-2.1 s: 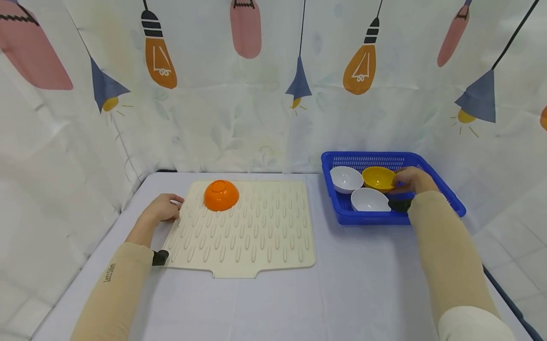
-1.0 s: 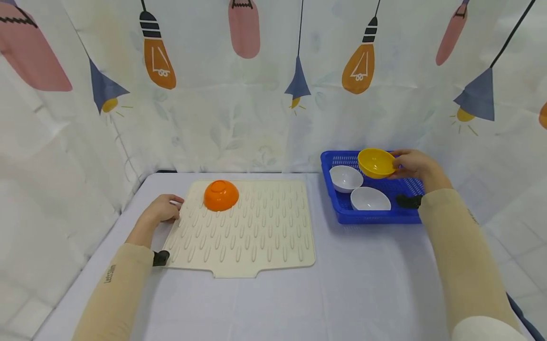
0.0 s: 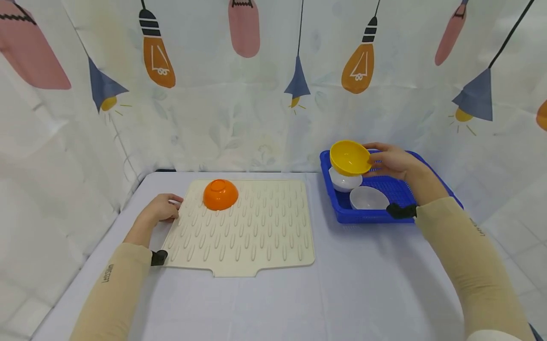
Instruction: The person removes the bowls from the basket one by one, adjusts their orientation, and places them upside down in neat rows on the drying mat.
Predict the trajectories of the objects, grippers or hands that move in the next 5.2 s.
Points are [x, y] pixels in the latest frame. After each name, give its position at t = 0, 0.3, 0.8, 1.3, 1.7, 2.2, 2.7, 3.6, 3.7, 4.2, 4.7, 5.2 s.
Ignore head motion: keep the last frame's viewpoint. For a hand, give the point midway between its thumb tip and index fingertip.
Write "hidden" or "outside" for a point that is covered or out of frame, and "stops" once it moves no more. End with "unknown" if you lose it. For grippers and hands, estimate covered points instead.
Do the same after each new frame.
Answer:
yellow bowl: [350, 158] [344, 162] [332, 168] [314, 179] [302, 185] [291, 195] [287, 203] [285, 204] [285, 204] [283, 206] [283, 207] [278, 211]
left hand: [168, 211] [168, 211] [167, 212] [166, 211] [166, 211] [167, 210] [168, 202] [190, 186] [192, 187] [218, 191] [243, 199] [251, 199]
right hand: [357, 153] [349, 157] [337, 163] [319, 173] [306, 181] [295, 191] [291, 197] [290, 200] [289, 200] [288, 200] [287, 202] [283, 206]

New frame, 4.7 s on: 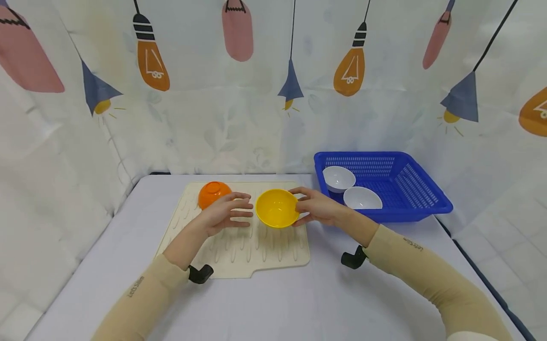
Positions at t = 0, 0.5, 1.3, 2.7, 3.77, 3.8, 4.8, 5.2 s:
left hand: [238, 201] [246, 200] [248, 200] [249, 202] [251, 209] [251, 209] [257, 222] [260, 226]

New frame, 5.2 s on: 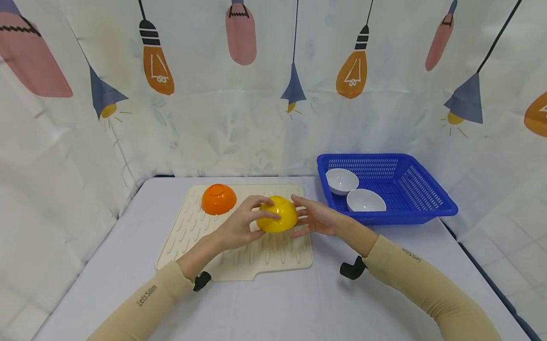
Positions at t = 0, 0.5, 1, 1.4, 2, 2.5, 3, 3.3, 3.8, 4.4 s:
right hand: [281, 201] [278, 203] [278, 207] [279, 208] [280, 210] [280, 210] [279, 210] [279, 210] [279, 214] [277, 208]

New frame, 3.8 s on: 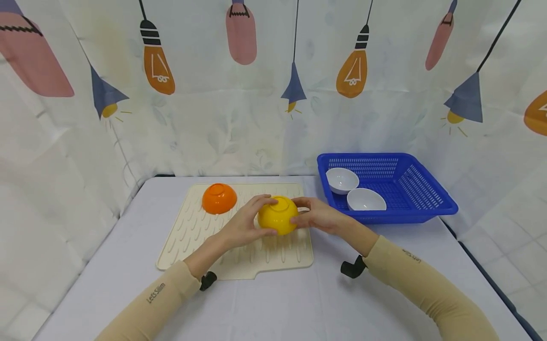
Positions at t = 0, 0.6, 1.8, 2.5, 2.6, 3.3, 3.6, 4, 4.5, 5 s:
yellow bowl: [279, 216] [277, 213] [276, 208] [270, 201] stops
left hand: [269, 220] [266, 217] [265, 210] [259, 202] [258, 202] [257, 200] stops
right hand: [280, 213] [278, 207] [274, 209] [267, 202] stops

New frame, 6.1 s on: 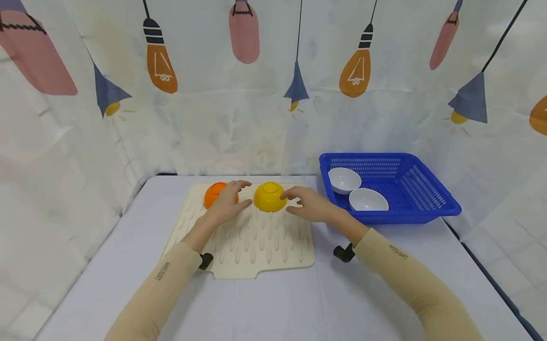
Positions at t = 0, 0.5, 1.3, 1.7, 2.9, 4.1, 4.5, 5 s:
left hand: [241, 194] [210, 187] [171, 200] [169, 203] [169, 212] stops
right hand: [274, 205] [284, 202] [302, 191] [313, 183] [345, 170] [366, 188] [370, 196] [374, 199]

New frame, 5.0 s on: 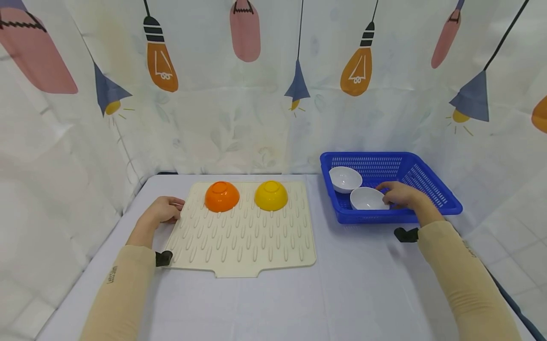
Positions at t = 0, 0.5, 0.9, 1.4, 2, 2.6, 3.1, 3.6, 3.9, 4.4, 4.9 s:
white bowl: [370, 200] [371, 199] [375, 196] [377, 182] [364, 173] [346, 178] [330, 188] [315, 194] [306, 198] [292, 205] [286, 211]
right hand: [375, 198] [376, 194] [381, 189] [385, 177] [372, 167] [354, 171] [338, 181] [322, 188] [313, 192] [298, 198] [292, 205]

